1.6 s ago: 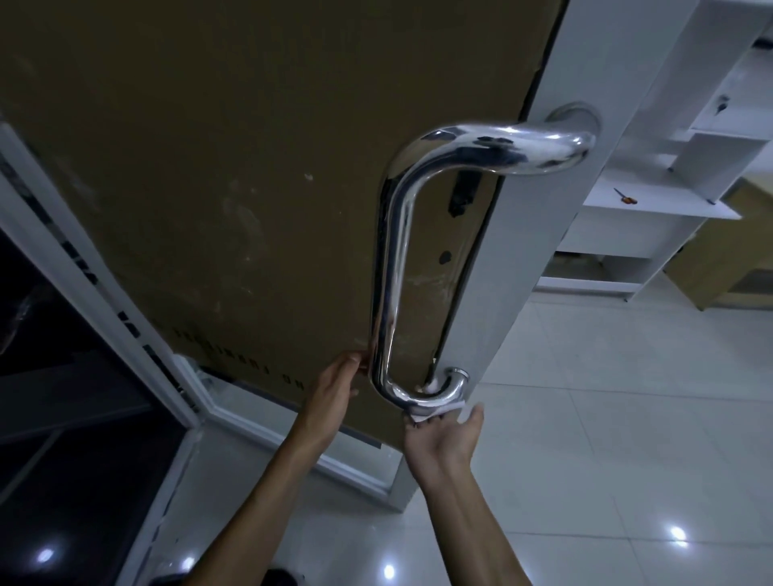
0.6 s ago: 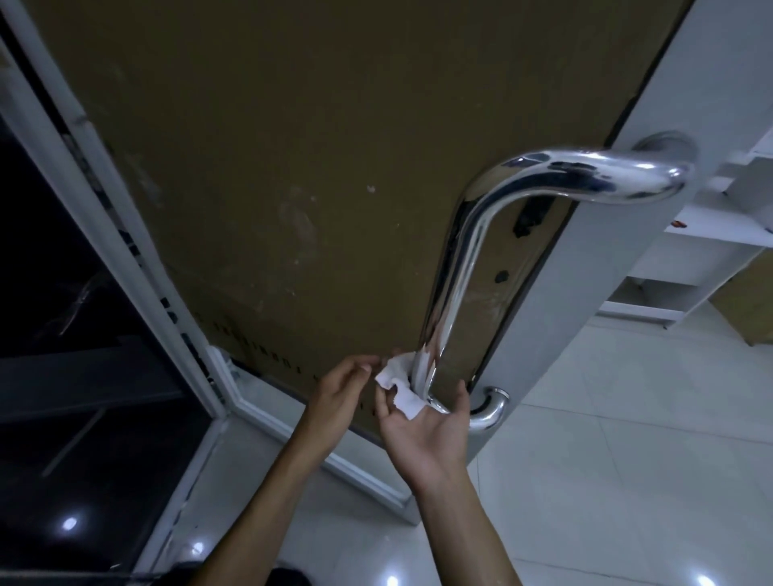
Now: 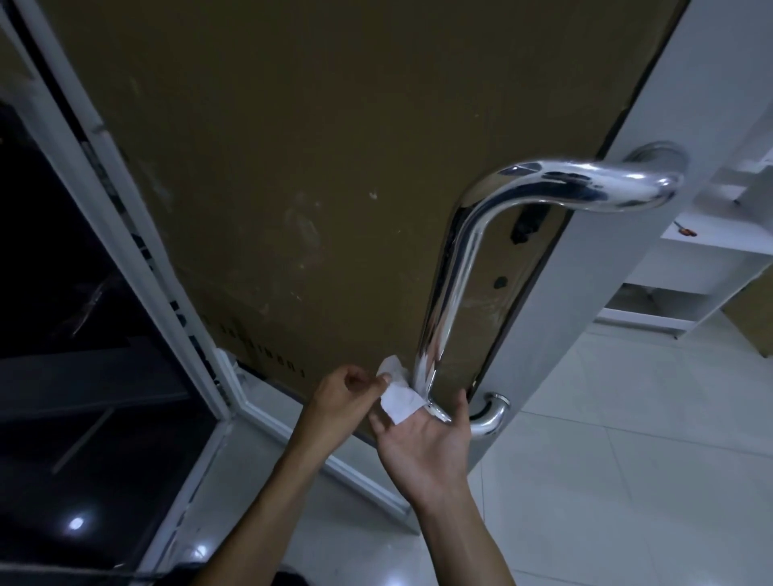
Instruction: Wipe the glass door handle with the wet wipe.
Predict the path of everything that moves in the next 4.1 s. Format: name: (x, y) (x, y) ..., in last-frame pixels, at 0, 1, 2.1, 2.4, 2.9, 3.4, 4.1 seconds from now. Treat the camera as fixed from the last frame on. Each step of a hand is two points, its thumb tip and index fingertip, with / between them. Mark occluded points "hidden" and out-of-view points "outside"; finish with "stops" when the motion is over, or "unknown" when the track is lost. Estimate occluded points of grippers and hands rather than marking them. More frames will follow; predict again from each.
white wet wipe: (399, 390) (432, 353) (431, 309) (442, 363) (444, 320) (437, 243) (455, 286)
left hand: (387, 375)/(378, 384) (416, 355)/(443, 369) (438, 329)/(462, 310) (466, 410)/(431, 350) (477, 371)/(438, 328) (473, 270)/(455, 239) (437, 310)/(452, 271)
right hand: (447, 380)/(388, 369) (482, 420)/(440, 416) (495, 422)/(472, 416) (508, 365)/(476, 335) (526, 312)/(473, 284) (550, 280)/(489, 254) (503, 354)/(490, 299)

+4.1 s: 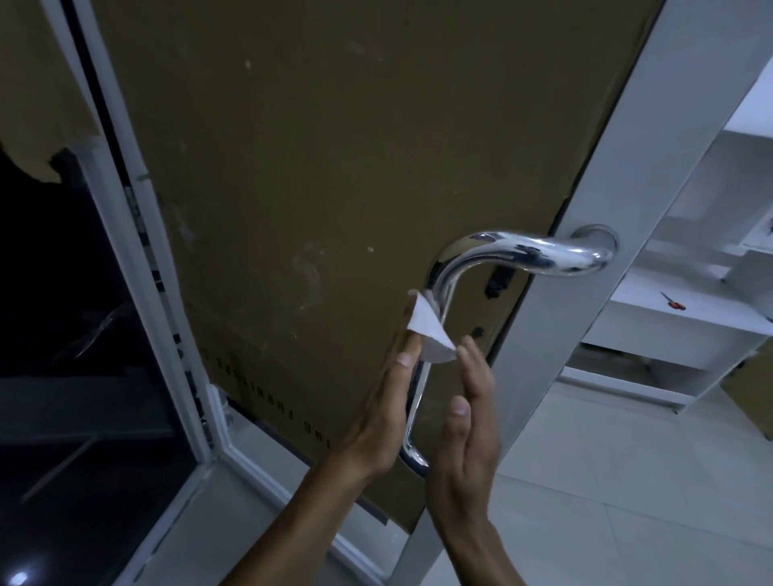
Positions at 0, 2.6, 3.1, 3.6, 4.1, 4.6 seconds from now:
white wet wipe: (430, 329) hidden (454, 240) (459, 244) (488, 241) (430, 328)

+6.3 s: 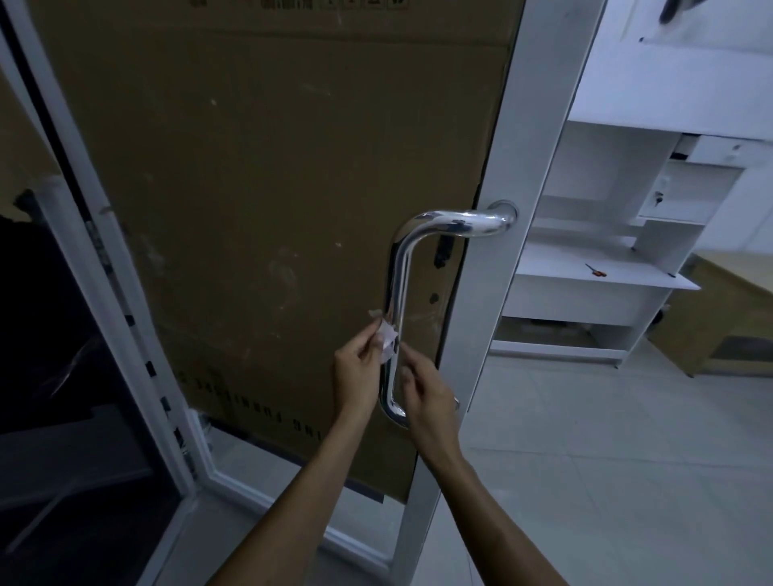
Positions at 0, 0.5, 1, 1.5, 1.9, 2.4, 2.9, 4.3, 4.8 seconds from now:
white wet wipe: (385, 337) (385, 351) (389, 342) (394, 346) (395, 355) (401, 248) (390, 282) (396, 359) (390, 411)
left hand: (379, 334)/(379, 316) (357, 336)/(391, 337) (334, 325)/(382, 334) (338, 329)/(373, 340) (352, 341)/(378, 354) (353, 337)/(378, 352) (360, 337)/(383, 348) (382, 350)/(414, 360) (383, 401)/(400, 390)
right hand: (406, 373)/(397, 347) (388, 380)/(404, 347) (376, 364)/(403, 332) (399, 335)/(384, 327) (400, 347)/(380, 349) (416, 246)/(403, 233) (373, 308)/(401, 268) (434, 395)/(421, 380) (443, 426)/(428, 413)

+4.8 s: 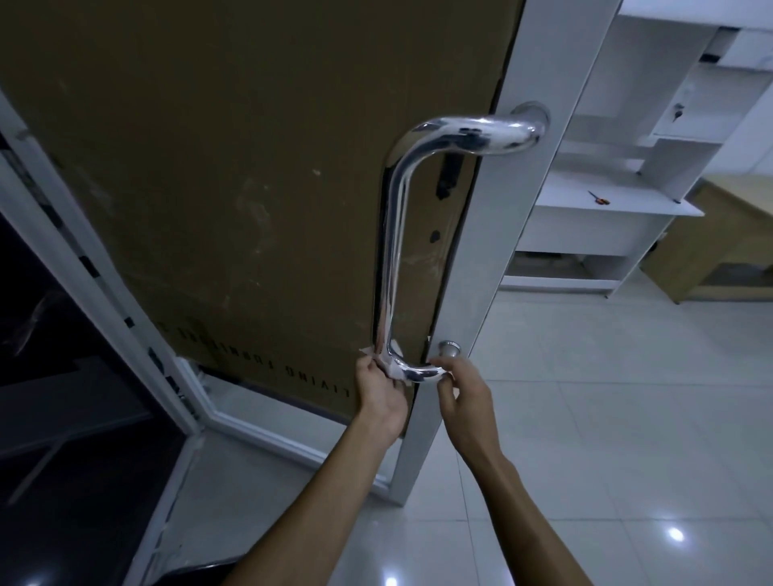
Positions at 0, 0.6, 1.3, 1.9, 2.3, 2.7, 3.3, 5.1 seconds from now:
white wet wipe: (386, 364) (393, 363) (452, 352) (399, 351) (444, 360) (447, 372) (419, 376) hidden
left hand: (379, 353)/(398, 340) (425, 396)/(393, 363) (460, 393)/(455, 344) (417, 390)/(406, 353) (442, 399)/(454, 371) (405, 399)/(422, 389) (370, 354)/(376, 332) (359, 233)/(381, 230)
right hand: (444, 378)/(428, 365) (473, 390)/(454, 372) (490, 374)/(474, 368) (460, 397)/(441, 399) (453, 390)/(434, 382) (480, 356)/(431, 351) (438, 369)/(428, 355) unknown

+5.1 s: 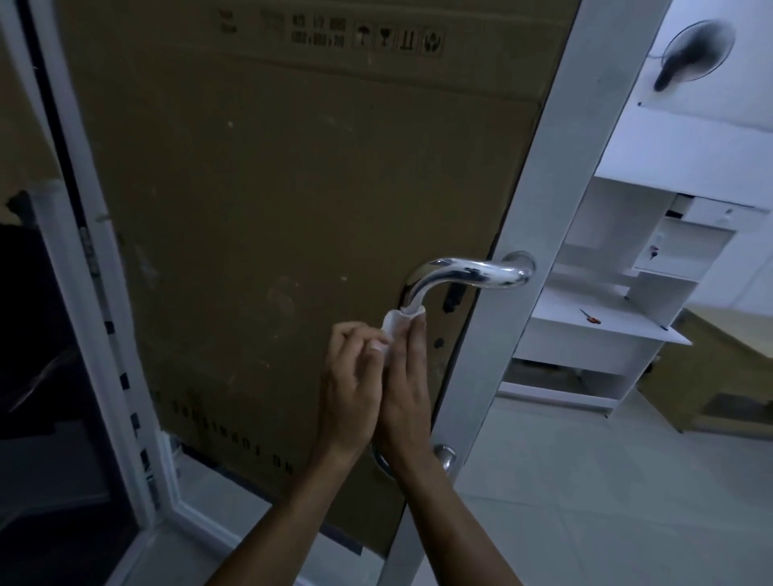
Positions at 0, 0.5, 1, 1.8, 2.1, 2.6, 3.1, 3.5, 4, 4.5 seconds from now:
white wet wipe: hidden hidden (413, 272) (492, 272) (513, 259) (498, 273) (480, 290) (546, 423) (535, 415) (502, 344)

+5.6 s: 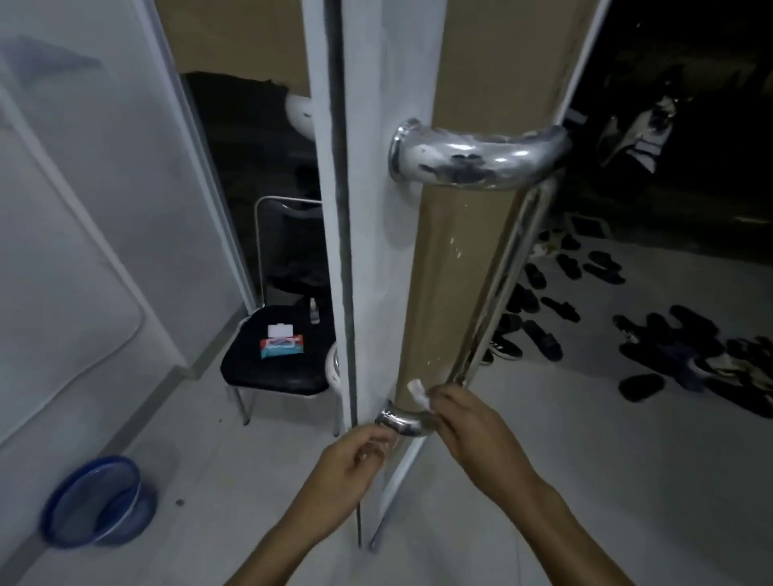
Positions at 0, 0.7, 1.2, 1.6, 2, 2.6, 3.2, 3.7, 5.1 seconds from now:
white wet wipe: (420, 394) (406, 428) (406, 432) (406, 429) (405, 428) (419, 412) (423, 409) (430, 398) (452, 408)
left hand: (380, 447)/(400, 439) (391, 432)/(400, 411) (396, 436)/(390, 407) (401, 454)/(391, 425) (395, 454)/(376, 406) (397, 458)/(382, 406) (402, 449)/(386, 404) (398, 451)/(389, 403) (391, 455)/(378, 408)
right hand: (431, 418)/(415, 401) (447, 462)/(408, 423) (461, 468)/(415, 426) (450, 477)/(416, 425) (449, 485)/(416, 424) (453, 460)/(428, 415) (437, 483)/(428, 412) (455, 438)/(442, 390) (424, 423)/(463, 399)

